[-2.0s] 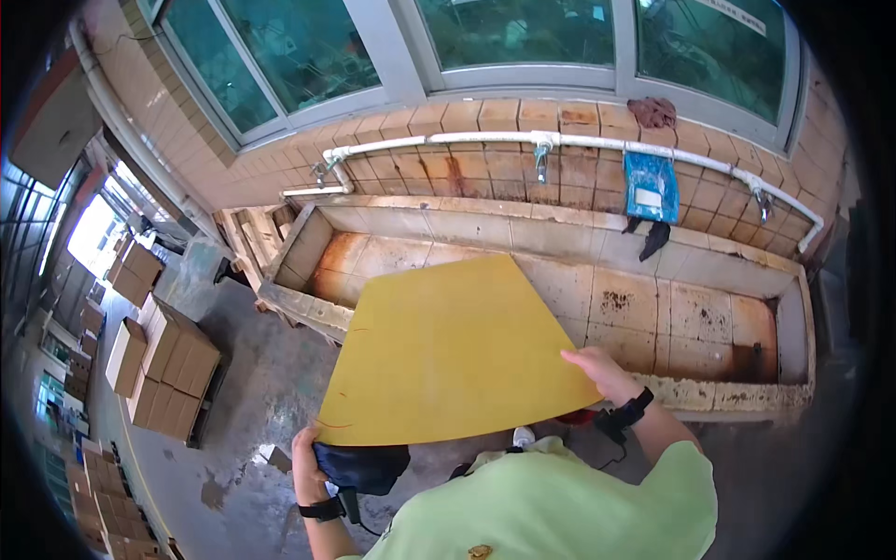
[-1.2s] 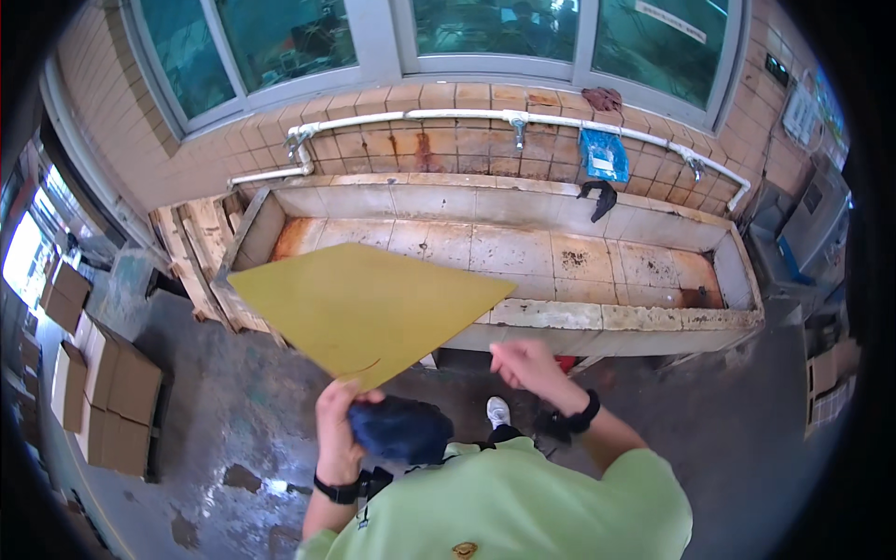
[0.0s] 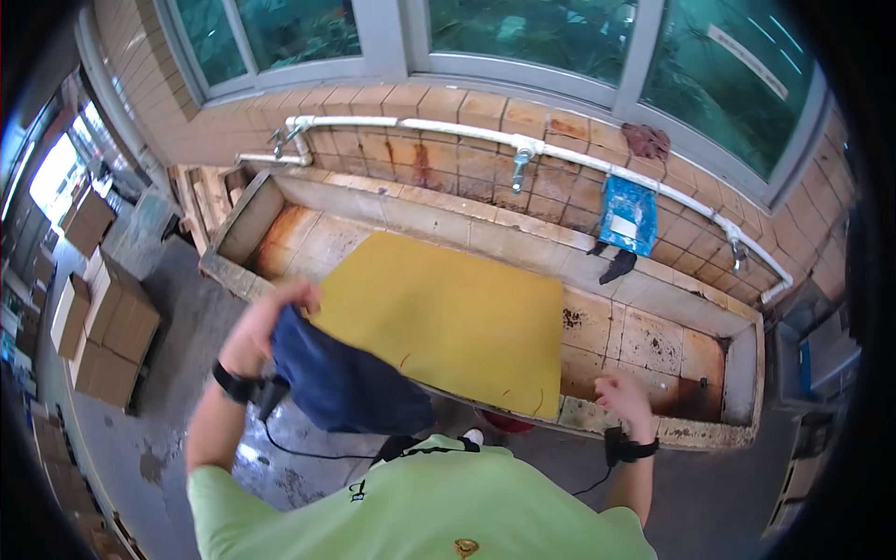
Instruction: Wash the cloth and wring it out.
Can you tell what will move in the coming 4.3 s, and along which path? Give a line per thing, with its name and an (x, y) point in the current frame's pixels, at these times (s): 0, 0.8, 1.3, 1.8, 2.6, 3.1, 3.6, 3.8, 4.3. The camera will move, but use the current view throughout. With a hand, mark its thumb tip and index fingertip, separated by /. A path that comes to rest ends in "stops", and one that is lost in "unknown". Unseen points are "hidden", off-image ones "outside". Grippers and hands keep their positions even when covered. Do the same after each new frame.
dark blue cloth: (347, 384) (478, 287) (475, 293) (476, 289) (492, 299) (479, 310) (479, 321) (485, 315) (467, 321)
white soap bar: (624, 227) (624, 227) (624, 227) (570, 266) (483, 323) (461, 323) (507, 292) (509, 289) (447, 327)
left hand: (309, 282)/(317, 299) (465, 354)/(480, 336) (458, 340)/(468, 330) (453, 341)/(464, 329) (469, 372)/(486, 365) (445, 374)/(463, 367) (444, 368)/(465, 360) (458, 339)/(462, 332) (422, 352)/(430, 341)
right hand: (598, 382)/(598, 378) (527, 190)/(546, 194) (622, 224)/(625, 214) (611, 240)/(620, 230) (476, 328)/(480, 310) (462, 318)/(460, 314) (504, 309)/(501, 295) (518, 309)/(511, 298) (450, 329)/(446, 320)

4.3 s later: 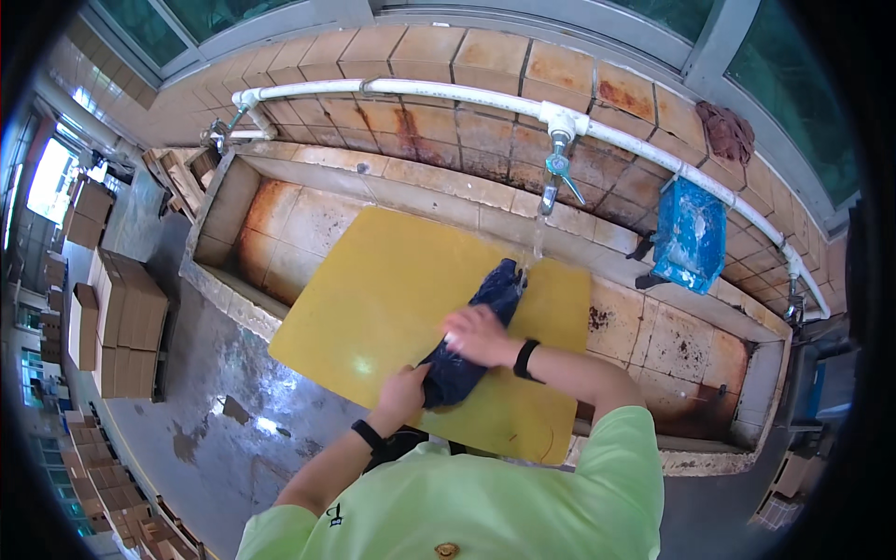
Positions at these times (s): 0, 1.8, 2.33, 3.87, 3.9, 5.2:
dark blue cloth: (473, 336) (469, 350) (471, 346) (487, 338) (483, 341) (492, 352)
white soap bar: (451, 337) (460, 336) (471, 327) (681, 259) stops
left hand: (420, 376)/(429, 360) (458, 416)/(470, 402) (459, 420)/(475, 404) (477, 403)/(485, 373) (477, 404)/(486, 374) (472, 413)/(484, 390)
right hand: (452, 344)/(448, 330) (456, 341)/(453, 324) (468, 346)/(463, 333) (510, 293)/(516, 268) (503, 299)/(512, 272) (513, 308)/(511, 297)

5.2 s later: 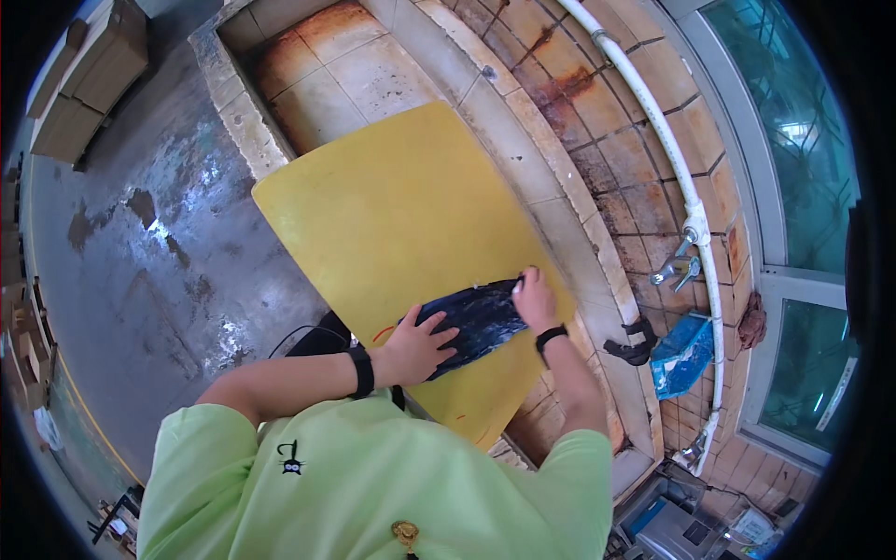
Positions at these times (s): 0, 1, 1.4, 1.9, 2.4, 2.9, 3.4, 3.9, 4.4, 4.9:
dark blue cloth: (473, 322) (448, 324) (455, 328) (467, 325) (459, 326) (480, 319) (488, 314) (464, 305) (464, 308) (472, 304)
left hand: (432, 372)/(451, 355) (430, 366)/(451, 349) (435, 367)/(453, 350) (433, 367)/(451, 352) (433, 367)/(451, 351) (431, 357)/(446, 351) (430, 331)/(457, 314) (426, 341)/(444, 319) stops
right hand: (508, 292)/(513, 282) (460, 317)/(468, 314) (475, 322)/(482, 317) (510, 295)/(518, 292) (473, 344)/(482, 336) (526, 332)/(536, 313) (504, 290)/(525, 278) (498, 280)/(506, 281) (493, 284)/(504, 278) (505, 293)/(516, 272)

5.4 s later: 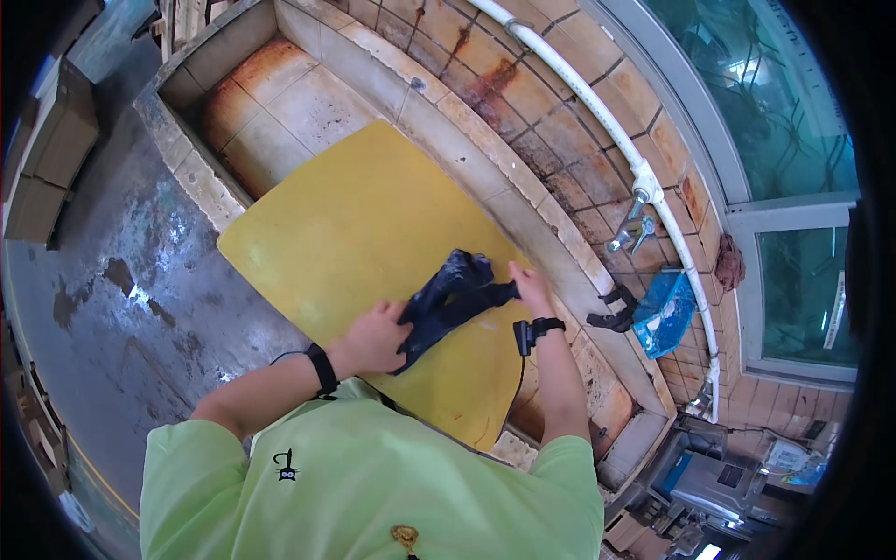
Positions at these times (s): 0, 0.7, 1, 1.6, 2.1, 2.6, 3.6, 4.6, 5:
dark blue cloth: (445, 301) (458, 301) (459, 305) (442, 332) (451, 326) (448, 329) (443, 334) (465, 329) (473, 321)
left hand: (396, 348)/(415, 328) (399, 366)/(418, 357) (432, 331)/(441, 318) (408, 372)/(412, 367) (407, 371)/(413, 368) (412, 375)/(417, 371) (406, 374)/(415, 373) (406, 370)/(417, 365) (416, 316)/(415, 305)
right hand: (508, 263)/(511, 271) (472, 269)/(479, 272) (467, 281)/(477, 284) (478, 288)/(480, 290) (481, 282)/(485, 285) (424, 318)/(426, 318) (427, 312)/(431, 310) (509, 293)/(520, 295) (558, 299)/(554, 303)

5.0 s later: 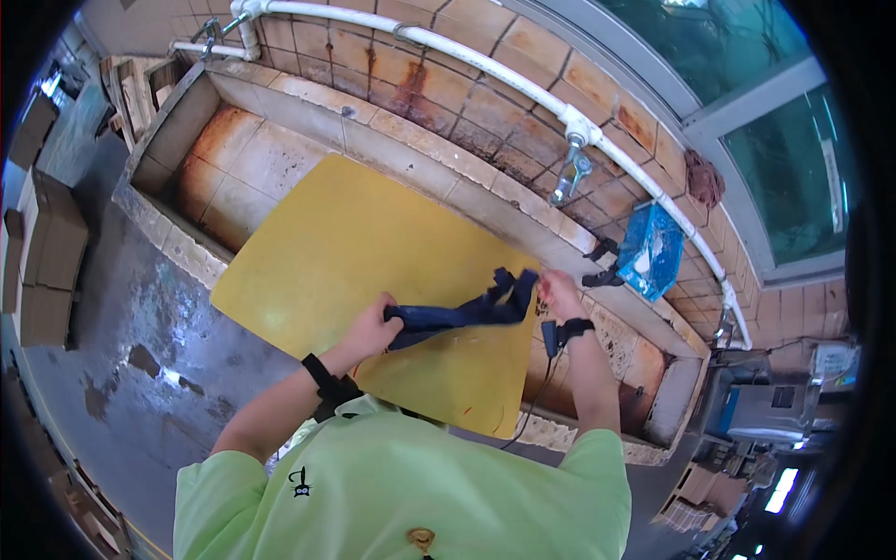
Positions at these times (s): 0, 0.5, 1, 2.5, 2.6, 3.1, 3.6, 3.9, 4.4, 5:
dark blue cloth: (459, 314) (418, 301) (433, 278) (440, 308) (436, 310) (425, 313) (428, 314) (424, 310) (421, 318) (423, 308)
white soap bar: (643, 262) (643, 262) (643, 262) (673, 253) (654, 287) (461, 277) (442, 261) (443, 212) (431, 209) (487, 261)
left hand: (397, 322)/(396, 312) (387, 313)/(385, 309) (355, 260)/(359, 259) (386, 351)/(388, 330) (389, 353)/(385, 320) (390, 355)/(366, 303) (391, 360)/(382, 311) (386, 356)/(377, 309) (389, 364)/(381, 319) (383, 359)/(373, 311)
right hand: (541, 270)/(539, 275) (454, 276)/(447, 252) (483, 240)/(477, 236) (661, 240)/(674, 241) (645, 265)/(656, 266) (455, 284)/(456, 272) (425, 301)/(427, 281) (451, 240)/(449, 236) (429, 221)/(430, 214) (488, 256)/(487, 234)

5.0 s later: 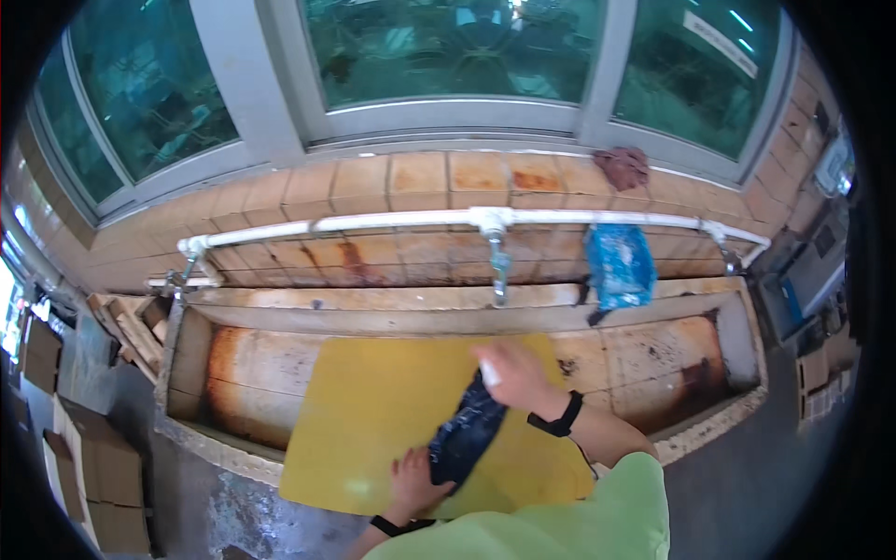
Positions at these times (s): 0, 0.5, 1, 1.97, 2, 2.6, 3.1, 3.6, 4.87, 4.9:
dark blue cloth: (466, 427) (477, 417) (468, 429) (467, 444) (469, 438) (503, 378) (483, 400) (474, 418) stops
white soap bar: (489, 372) (620, 255) (621, 288) (621, 288) (621, 288) (621, 288) (621, 288) hidden hidden hidden
left hand: (451, 483)/(424, 449) (464, 478)/(459, 455) (464, 483)/(437, 453) (471, 485)/(484, 470) (471, 483)/(484, 469) (474, 449)/(494, 440) (480, 459)/(486, 444) (469, 465)/(483, 452) (476, 466)/(490, 457) (477, 467)/(491, 459)
right hand: (489, 367)/(477, 352) (614, 261)/(621, 236) (497, 387)/(493, 364) (459, 419)/(458, 410) (461, 403)/(461, 395) (493, 324)/(497, 316) (492, 361)/(495, 347) (477, 388)/(476, 379) (476, 404)/(473, 399) (477, 410)/(474, 404)

